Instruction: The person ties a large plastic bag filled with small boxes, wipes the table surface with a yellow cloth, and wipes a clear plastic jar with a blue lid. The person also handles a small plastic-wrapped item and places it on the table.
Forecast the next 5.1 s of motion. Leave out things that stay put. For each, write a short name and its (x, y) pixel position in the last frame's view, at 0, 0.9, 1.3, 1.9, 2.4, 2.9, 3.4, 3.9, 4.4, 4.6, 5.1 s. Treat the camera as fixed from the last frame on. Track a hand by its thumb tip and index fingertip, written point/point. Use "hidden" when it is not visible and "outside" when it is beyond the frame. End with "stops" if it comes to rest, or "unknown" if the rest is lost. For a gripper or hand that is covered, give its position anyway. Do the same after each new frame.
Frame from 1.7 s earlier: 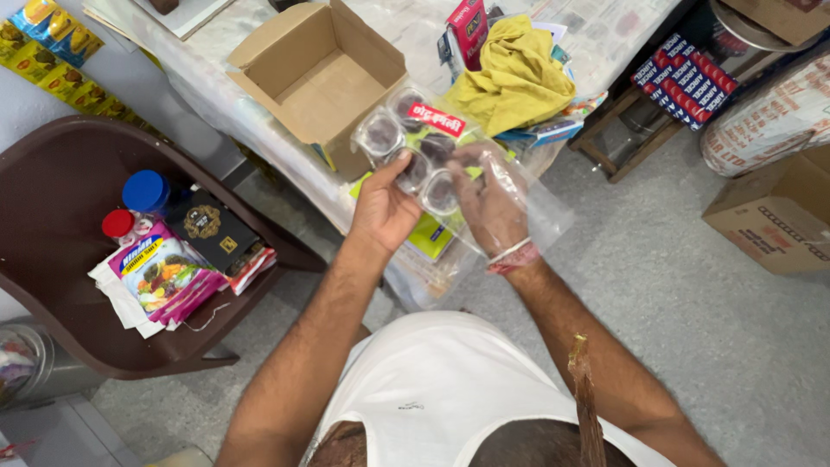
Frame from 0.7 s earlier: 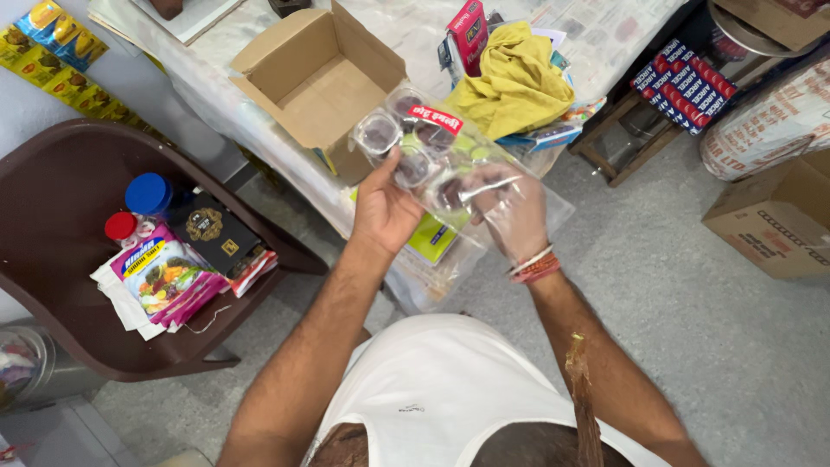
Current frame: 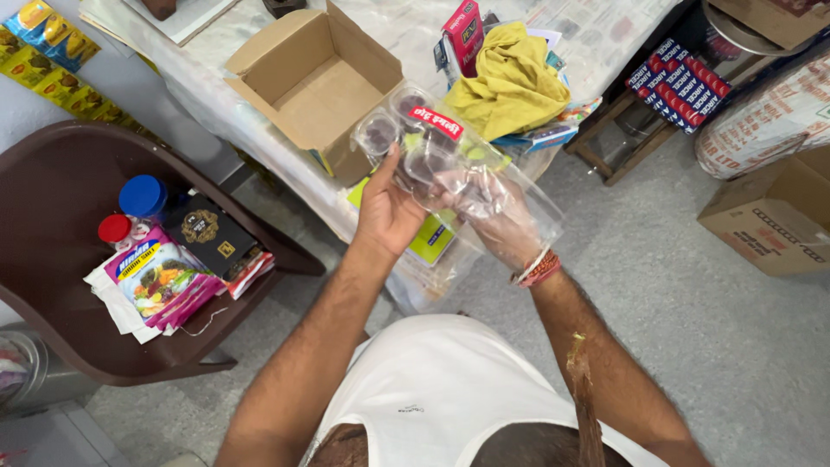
clear plastic bag of small round boxes with red label: (428, 156) (426, 158) (426, 164) (416, 178) (422, 203) (418, 205) (406, 212) (408, 218) (401, 199) (401, 184) (408, 169)
left hand: (393, 147)/(416, 142) (405, 158)/(415, 156) (413, 166)/(422, 162) (397, 171)/(406, 163) (408, 193)/(424, 190) (402, 196)/(416, 192) (393, 224)/(400, 206) (390, 253)/(405, 251) (379, 240)/(385, 227) (374, 223)/(381, 207) (378, 198)/(376, 189)
right hand: (446, 198)/(440, 182) (441, 209)/(430, 166) (446, 210)/(442, 166) (552, 179)/(536, 184) (451, 199)/(445, 203) (445, 212)/(435, 198) (430, 231)/(423, 194) (450, 236)/(441, 191) (451, 225)/(440, 168) (454, 197)/(450, 147) (465, 176)/(470, 156)

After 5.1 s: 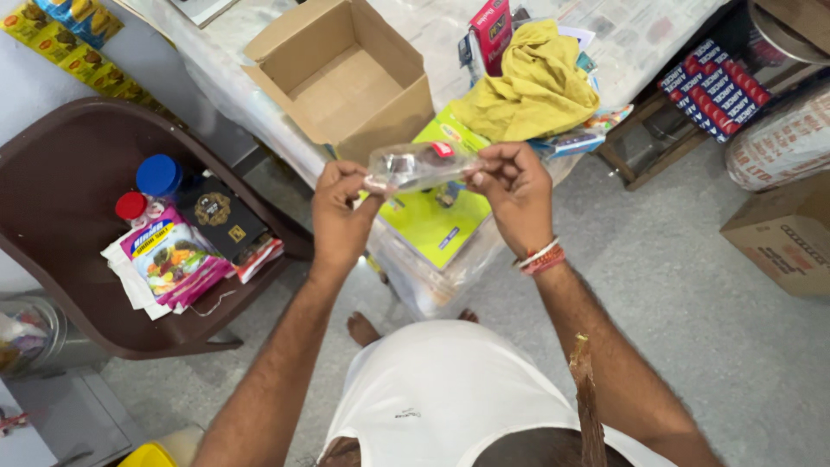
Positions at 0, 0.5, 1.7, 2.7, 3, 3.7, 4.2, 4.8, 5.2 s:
clear plastic bag of small round boxes with red label: (420, 166) (420, 203) (405, 208) (428, 202) (418, 197) (414, 200) (412, 199) (429, 199) (433, 194)
large brass-handled scissors: (470, 162) (470, 162) (470, 162) (477, 153) (488, 158) stops
left hand: (388, 195)/(386, 185) (375, 246)/(380, 246) (382, 209)/(368, 201) (407, 188)/(407, 180) (391, 173)/(376, 184) (385, 181)/(381, 191) (384, 174)/(382, 178) (437, 221)/(431, 160) (436, 219)/(431, 154)
right hand: (479, 175)/(485, 155) (479, 239)/(480, 217) (460, 217)/(459, 189) (477, 167)/(484, 148) (444, 192)/(448, 161) (393, 244)/(398, 177) (400, 254)/(401, 185) (431, 245)/(459, 175) (442, 243)/(473, 174)

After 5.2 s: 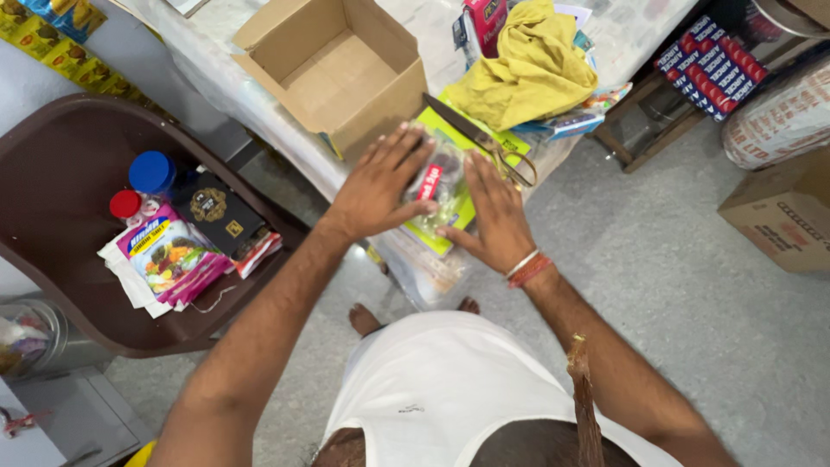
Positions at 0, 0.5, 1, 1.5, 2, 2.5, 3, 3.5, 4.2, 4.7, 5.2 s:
yellow cloth: (525, 70) (525, 70) (525, 70) (525, 70) (525, 70) (525, 70) (525, 70) (525, 70) (525, 70) (559, 75) outside
left hand: (434, 207)/(427, 141) (368, 171)/(368, 170) (364, 179)/(366, 177) (372, 178)/(380, 163) (355, 176)/(361, 166) (289, 203)/(299, 197) (237, 247)/(243, 238) (205, 275)/(212, 266) (154, 269)/(169, 264) (211, 198)/(225, 193) (191, 166)/(195, 143)
right hand: (441, 232)/(470, 160) (452, 226)/(465, 179) (446, 224)/(466, 170) (442, 239)/(470, 178) (479, 195)/(501, 155) (350, 194)/(349, 154) (231, 263)/(210, 225) (212, 294)/(194, 257) (255, 213)/(262, 189) (573, 78)/(605, 52) outside

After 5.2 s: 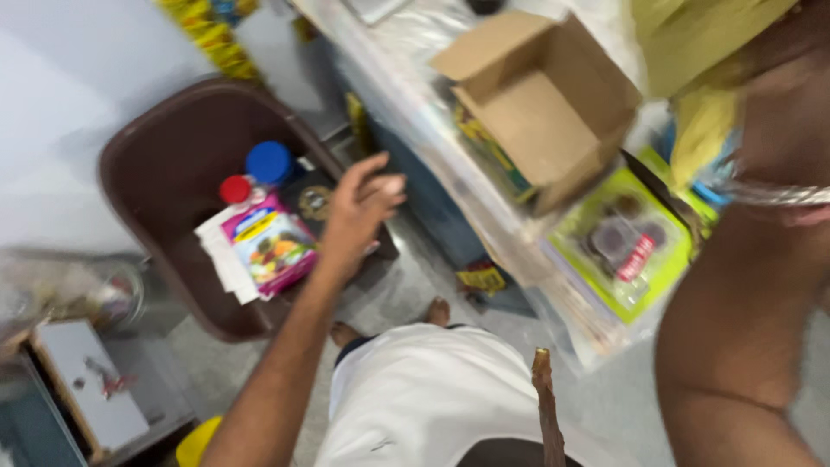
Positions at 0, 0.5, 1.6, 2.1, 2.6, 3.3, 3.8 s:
yellow cloth: (700, 65) (339, 153) (307, 208) (327, 202) (329, 184) (349, 159) (373, 175)
clear plastic jar with blue lid: (272, 167) (272, 167) (272, 167) (278, 151) (192, 98) (255, 94) (276, 71)
left hand: (392, 187)/(385, 159) (225, 151)/(259, 132) (283, 183)/(251, 162) (295, 165)/(256, 133) (196, 114)/(126, 73) (196, 59)/(149, 4) (255, 96)/(206, 13)
right hand: (815, 0)/(791, 2) (339, 213)/(339, 152) (308, 192)/(311, 190) (328, 195)/(336, 184) (337, 160)/(336, 152) (358, 78)/(312, 76) (386, 88)/(339, 101)

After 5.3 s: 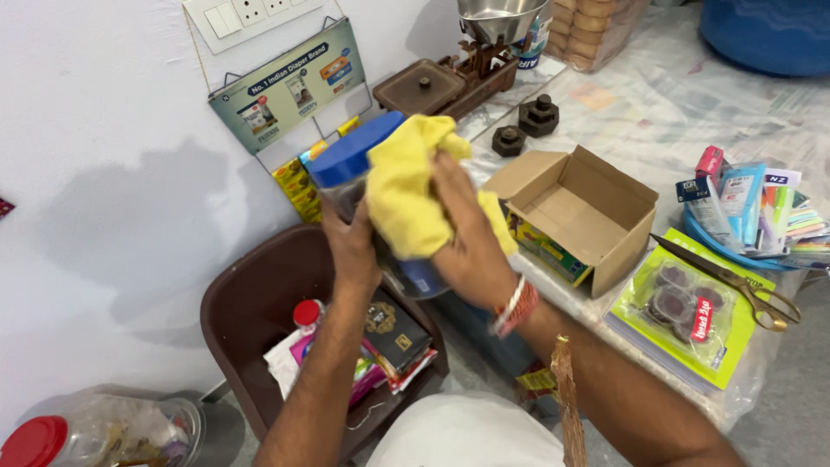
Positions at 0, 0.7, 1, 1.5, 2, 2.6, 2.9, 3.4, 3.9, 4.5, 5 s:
yellow cloth: (415, 184) (433, 100) (397, 186) (445, 147) (406, 169) (414, 126) (404, 182) (451, 224) (455, 134) (453, 231) (464, 193)
clear plastic jar with blue lid: (379, 201) (406, 212) (358, 174) (388, 188) (378, 177) (398, 211) (352, 161) (392, 191) (419, 217) (398, 176) (409, 150)
left hand: (371, 197)/(352, 168) (385, 206)/(376, 161) (343, 174)/(331, 148) (350, 158)/(368, 128) (384, 178)/(345, 148) (383, 194)/(359, 159) (348, 169)/(324, 143) (357, 170)/(372, 134) (379, 192)/(401, 158) (382, 155)/(369, 123) (421, 161)/(376, 131)
right hand: (416, 231)/(422, 164) (452, 119)/(414, 130) (415, 233)/(414, 176) (451, 150)/(431, 144) (403, 199)/(425, 143) (433, 139)/(417, 96) (380, 240)/(394, 175) (458, 169)/(430, 163) (469, 96)/(429, 92) (467, 183)/(447, 171) (472, 164)/(468, 148)

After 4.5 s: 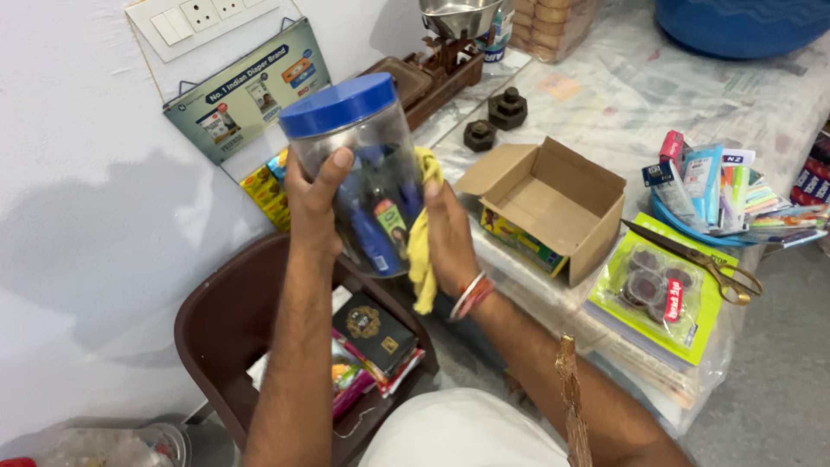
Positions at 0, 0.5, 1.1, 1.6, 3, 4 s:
yellow cloth: (423, 231) (430, 192) (411, 122) (419, 201) (390, 122) (413, 189)
clear plastic jar with blue lid: (362, 179) (372, 152) (382, 177) (340, 167) (363, 186) (348, 148)
left hand: (341, 159)/(329, 126) (383, 163)/(337, 134) (348, 177)/(355, 143) (302, 168)/(329, 139) (332, 194)/(332, 147) (367, 188)/(307, 143)
right hand: (432, 182)/(414, 170) (435, 163)/(431, 147) (413, 63)/(387, 70) (428, 179)/(411, 157) (395, 99)/(379, 84) (417, 184)/(420, 146)

